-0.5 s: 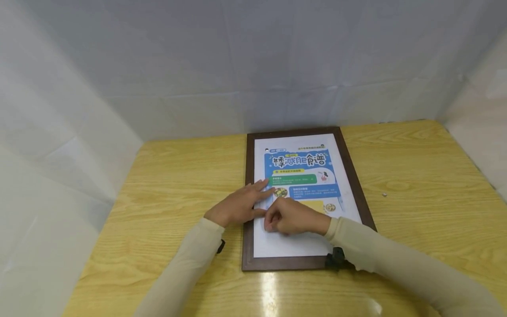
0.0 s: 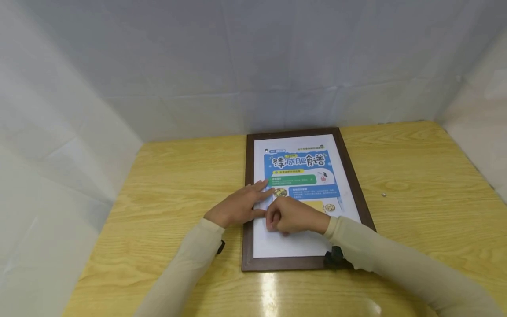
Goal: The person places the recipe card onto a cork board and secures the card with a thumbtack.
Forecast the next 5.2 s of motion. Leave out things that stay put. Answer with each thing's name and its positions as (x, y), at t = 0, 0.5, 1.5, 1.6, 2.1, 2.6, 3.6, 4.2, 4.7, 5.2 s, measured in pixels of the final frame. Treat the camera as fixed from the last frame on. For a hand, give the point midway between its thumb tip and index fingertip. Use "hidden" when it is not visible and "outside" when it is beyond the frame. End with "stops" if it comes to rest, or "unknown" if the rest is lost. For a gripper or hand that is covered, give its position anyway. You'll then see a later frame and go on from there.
silver thumbtack: (383, 194) (383, 194) (383, 194) (383, 194) (383, 194) (383, 194) (383, 194) (383, 193) (373, 187) (361, 193)
right hand: (262, 227) (264, 227) (267, 226) (266, 226) (279, 213) (327, 186) (374, 194) (372, 193) (362, 186) (351, 194)

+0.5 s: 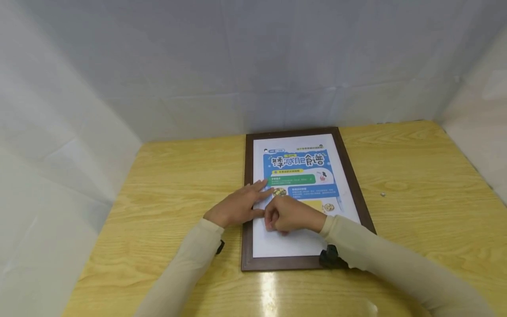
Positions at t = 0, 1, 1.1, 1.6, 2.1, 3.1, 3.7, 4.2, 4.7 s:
silver thumbtack: (383, 194) (383, 194) (383, 194) (383, 194) (383, 194) (383, 194) (382, 193) (372, 187) (360, 192)
right hand: (263, 226) (266, 226) (266, 226) (278, 213) (326, 186) (373, 194) (371, 192) (361, 186) (350, 194)

